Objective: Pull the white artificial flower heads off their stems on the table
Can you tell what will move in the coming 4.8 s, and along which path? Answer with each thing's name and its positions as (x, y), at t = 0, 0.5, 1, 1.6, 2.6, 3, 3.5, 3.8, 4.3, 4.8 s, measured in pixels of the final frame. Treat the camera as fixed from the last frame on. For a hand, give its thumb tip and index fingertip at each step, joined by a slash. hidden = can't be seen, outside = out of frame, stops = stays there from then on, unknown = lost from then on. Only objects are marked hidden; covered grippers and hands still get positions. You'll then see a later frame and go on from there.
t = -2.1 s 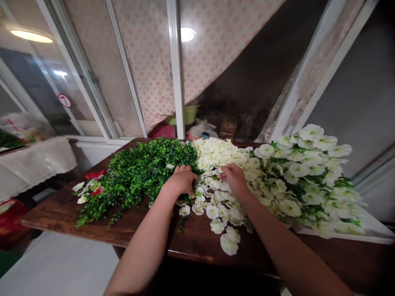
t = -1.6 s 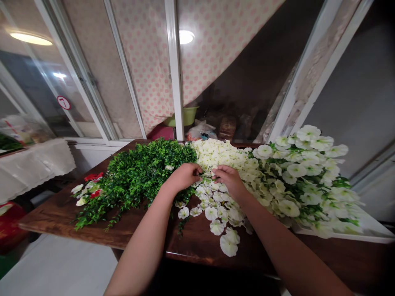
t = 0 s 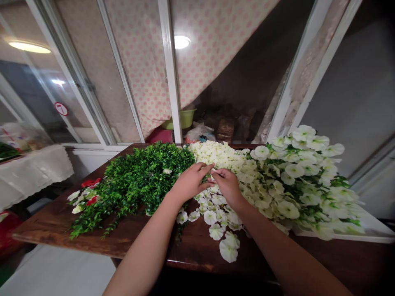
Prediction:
left hand: (209, 183)/(214, 166) (211, 187)/(215, 168) (212, 178)/(213, 169) (211, 183)/(214, 175) (210, 180)/(204, 183) (210, 173)/(205, 180) (206, 175)/(204, 180) (206, 174)/(202, 179) (208, 170)/(205, 178) (209, 172)/(204, 180)

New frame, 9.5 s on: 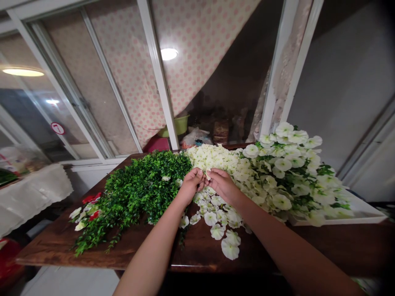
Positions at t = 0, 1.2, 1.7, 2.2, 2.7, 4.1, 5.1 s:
small white flower with green stem: (208, 175) (206, 176) (207, 176) (206, 176) (206, 175) (207, 176) (259, 118)
right hand: (208, 172)/(209, 177) (207, 172)/(207, 176) (207, 173)/(208, 175) (207, 173)/(208, 178) (207, 173)/(208, 179) (207, 174)/(208, 178) (258, 116)/(261, 117)

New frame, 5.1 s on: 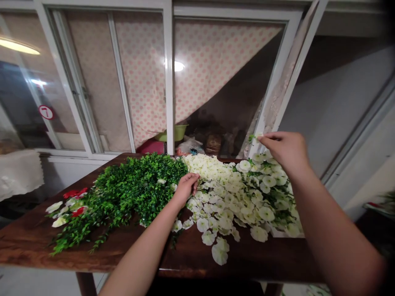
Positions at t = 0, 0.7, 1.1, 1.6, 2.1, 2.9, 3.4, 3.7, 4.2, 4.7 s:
small white flower with green stem: (256, 137) (242, 152) hidden hidden hidden hidden hidden hidden hidden hidden
small white flower with green stem: hidden hidden hidden hidden (204, 189) (204, 184) (204, 182) (200, 189) (190, 201) (205, 180)
right hand: (256, 135)/(258, 137) (252, 156)/(248, 156) (248, 152)/(246, 154) (223, 163)/(217, 164) (207, 195)/(205, 193) (204, 187)/(203, 181) (205, 184)/(206, 185) (199, 191)/(202, 194) (191, 207)/(189, 210) (206, 179)/(205, 184)

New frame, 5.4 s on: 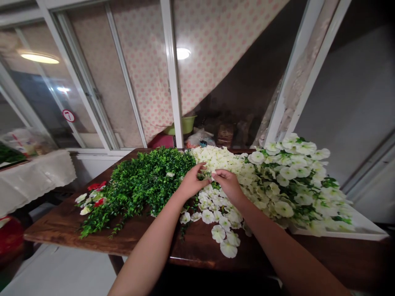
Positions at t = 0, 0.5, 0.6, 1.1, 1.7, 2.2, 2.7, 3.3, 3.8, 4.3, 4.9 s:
left hand: (211, 181)/(209, 166) (210, 178)/(211, 179) (209, 177)/(210, 178) (213, 179)/(212, 184) (211, 178)/(210, 182) (212, 181)/(209, 184) (212, 183)/(207, 185) stops

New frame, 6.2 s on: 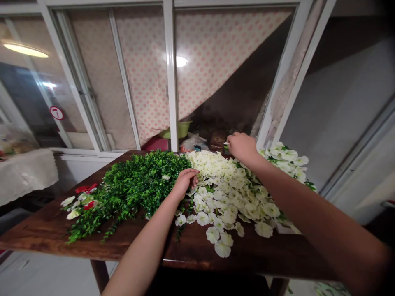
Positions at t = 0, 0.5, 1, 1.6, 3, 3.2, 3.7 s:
small white flower with green stem: (226, 144) (234, 148) (230, 157) stops
small white flower head: hidden hidden hidden (204, 190) (210, 179) (203, 187) (194, 205)
left hand: (198, 173)/(198, 174) (200, 174)/(200, 176) (198, 174)/(198, 176) (196, 185)/(196, 186) (201, 176)/(202, 174) (194, 170)/(194, 168) (192, 170)/(192, 168)
right hand: (231, 145)/(230, 144) (237, 151)/(235, 151) (233, 148)/(227, 147) (206, 193)/(205, 191) (210, 176)/(211, 180) (202, 188)/(203, 192) (197, 204)/(195, 208)

